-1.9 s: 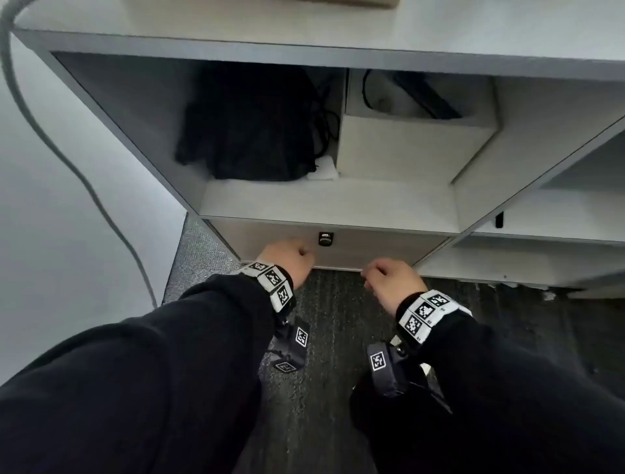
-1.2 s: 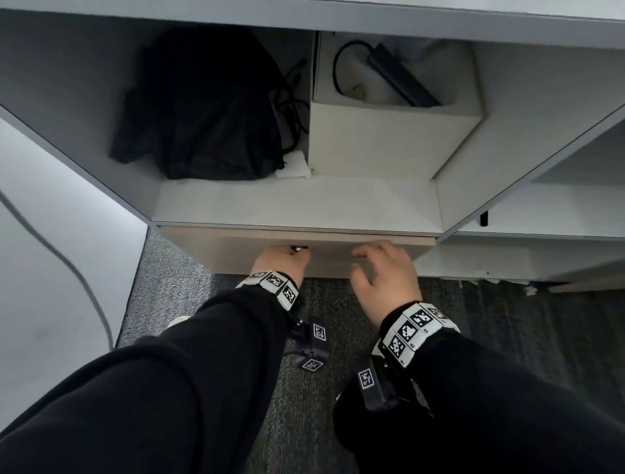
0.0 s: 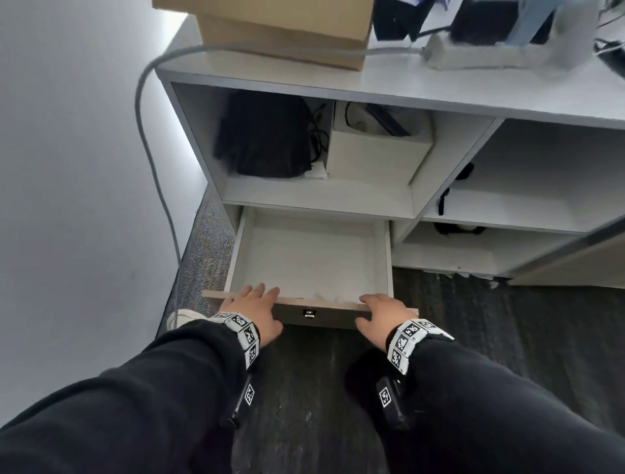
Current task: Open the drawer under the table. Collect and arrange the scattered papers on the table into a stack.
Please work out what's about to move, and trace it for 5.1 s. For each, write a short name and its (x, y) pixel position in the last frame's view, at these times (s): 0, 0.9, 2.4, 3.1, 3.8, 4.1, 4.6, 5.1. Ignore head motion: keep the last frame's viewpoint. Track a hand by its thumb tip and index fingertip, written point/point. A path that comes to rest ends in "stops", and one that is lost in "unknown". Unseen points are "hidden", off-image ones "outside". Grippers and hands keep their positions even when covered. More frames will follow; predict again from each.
wooden drawer: (311, 274) outside hidden hidden hidden hidden hidden hidden
left hand: (277, 320)/(277, 285) outside unknown

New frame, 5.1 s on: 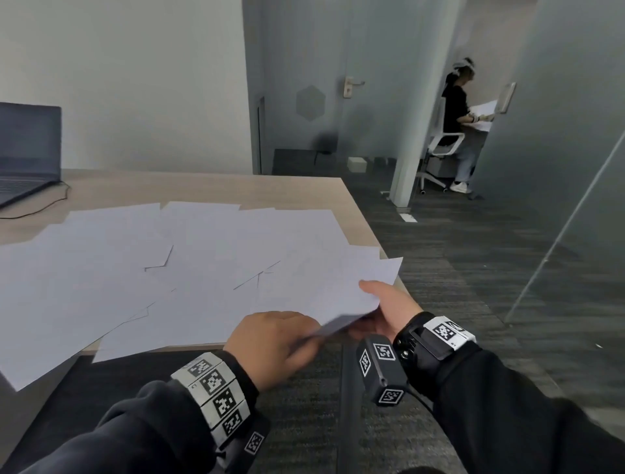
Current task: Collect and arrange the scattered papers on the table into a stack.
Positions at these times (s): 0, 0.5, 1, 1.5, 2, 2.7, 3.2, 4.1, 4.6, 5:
stack of white papers: (327, 288) (333, 288) (331, 288) (333, 283) (319, 289) (326, 276) (339, 274) (326, 304) (319, 315) (331, 243)
left hand: (317, 340)/(316, 343) (270, 310)/(260, 292) (286, 281)/(268, 261) (288, 312)/(277, 282) (272, 324)/(261, 286) (262, 324)/(252, 287) (251, 301)/(231, 271) (230, 300)/(242, 296) (260, 316)/(284, 301) (276, 252)/(244, 223)
right hand: (361, 283)/(350, 286) (379, 284)/(384, 282) (370, 286)/(368, 286) (373, 279)/(373, 279) (377, 281)/(371, 281) (383, 285)/(386, 284) (396, 293)/(392, 290) (384, 294)/(374, 294) (359, 304)/(356, 304) (378, 253)/(368, 242)

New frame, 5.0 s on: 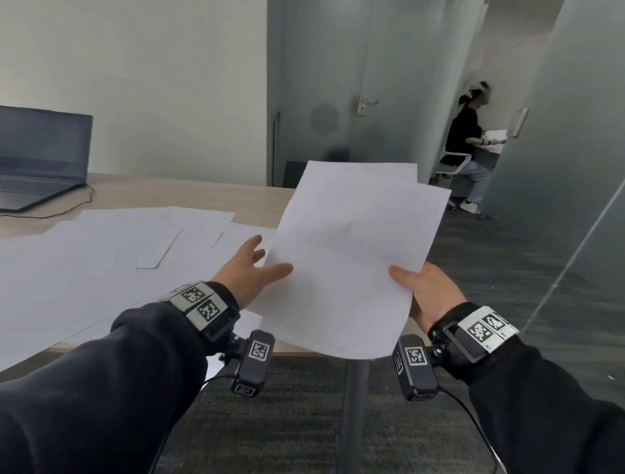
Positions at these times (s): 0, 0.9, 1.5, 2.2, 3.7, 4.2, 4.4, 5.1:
stack of white papers: (347, 259) (344, 197) (343, 225) (350, 230) (374, 280) (325, 294) (322, 293) (309, 308)
white paper sheet: hidden hidden hidden hidden (241, 288) (252, 279) (261, 279) (246, 278)
left hand: (291, 264)/(261, 234) (298, 221)/(297, 216) (306, 235)/(295, 214) (313, 244)/(308, 223) (183, 335)/(183, 346) (238, 310)/(221, 333) (276, 337)/(269, 343) (259, 321)/(255, 343)
right hand: (389, 270)/(380, 259) (385, 240)/(383, 231) (379, 259)/(379, 248) (376, 272)/(376, 260) (390, 307)/(394, 309) (342, 299)/(341, 310) (320, 288)/(323, 304) (322, 296)/(323, 308)

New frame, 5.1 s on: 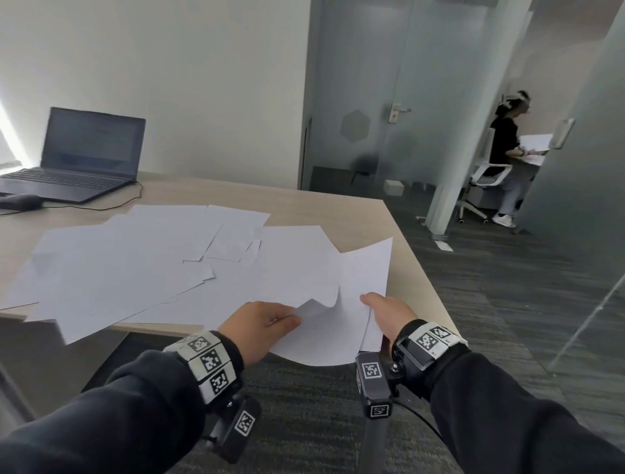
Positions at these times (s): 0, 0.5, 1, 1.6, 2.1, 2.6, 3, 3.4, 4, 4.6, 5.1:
stack of white papers: (344, 308) (336, 295) (349, 278) (349, 286) (342, 287) (328, 306) (342, 242) (348, 234) (361, 267) (332, 274) (299, 295)
white paper sheet: (288, 274) (307, 271) (316, 227) hidden hidden hidden hidden hidden hidden hidden hidden
white paper sheet: hidden hidden hidden hidden hidden hidden hidden hidden (205, 291) (201, 294) (241, 276)
left hand: (298, 315)/(294, 336) (315, 302)/(316, 295) (284, 267)/(276, 249) (258, 291)/(272, 278) (295, 287)/(274, 261) (287, 296)/(277, 289) (287, 253)/(295, 242) (302, 258)/(298, 236) (279, 297)/(283, 279) (190, 326)/(207, 309) (244, 309)/(255, 300)
right hand: (358, 296)/(357, 309) (366, 316)/(366, 315) (393, 312)/(385, 308) (395, 301)/(387, 299) (376, 291)/(370, 284) (379, 310)/(376, 309) (388, 274)/(382, 258) (378, 273)/(375, 265) (375, 287)/(373, 290) (348, 296)/(346, 301) (297, 292)/(301, 308)

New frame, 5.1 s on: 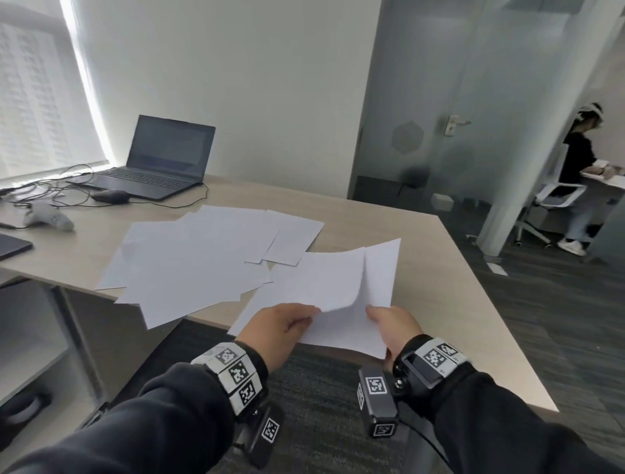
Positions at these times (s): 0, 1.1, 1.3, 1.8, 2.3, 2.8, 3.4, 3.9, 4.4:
stack of white papers: (359, 308) (308, 296) (309, 298) (318, 299) (337, 291) (337, 292) (350, 297) (351, 294) (342, 294)
white paper sheet: (190, 279) (191, 275) (192, 271) (296, 288) hidden hidden hidden hidden hidden
white paper sheet: hidden hidden hidden hidden (166, 279) (166, 282) (303, 288) (338, 293) hidden
left hand: (307, 316)/(317, 308) (180, 311)/(192, 297) (180, 303)/(191, 293) (268, 315)/(284, 304) (226, 330)/(225, 291) (196, 301)/(202, 298) (330, 307)/(337, 300) (336, 289)/(331, 279) (260, 264)/(249, 262)
right hand: (358, 305)/(360, 322) (342, 307)/(346, 312) (343, 308)/(347, 312) (338, 281)/(341, 309) (368, 307)/(372, 308) (371, 307)/(375, 313) (368, 289)/(365, 308) (370, 308)/(370, 309) (371, 306)/(368, 305)

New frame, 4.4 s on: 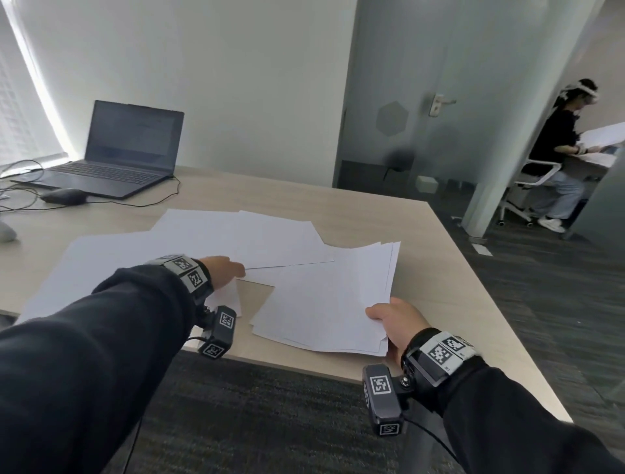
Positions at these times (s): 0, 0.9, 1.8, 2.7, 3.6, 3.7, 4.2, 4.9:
stack of white papers: (332, 301) (337, 301) (339, 292) (347, 292) (394, 286) (394, 286) (371, 290) (339, 302)
white paper sheet: (239, 239) (244, 275) (309, 289) hidden hidden hidden hidden hidden
white paper sheet: hidden hidden hidden (265, 265) (270, 310) (269, 301) (238, 235) (331, 299)
left hand: (238, 271)/(226, 268) (262, 335)/(263, 284) (356, 321)/(362, 321) (262, 336)/(247, 293) (272, 364)/(256, 320) (265, 340)/(251, 317) (208, 270)/(217, 271) (330, 348)/(326, 312)
right hand: (365, 313)/(361, 311) (371, 314)/(368, 316) (368, 286)/(361, 310) (380, 313)/(375, 305) (401, 302)/(406, 295) (400, 302)/(407, 296) (387, 303)/(388, 291) (370, 302)/(362, 306)

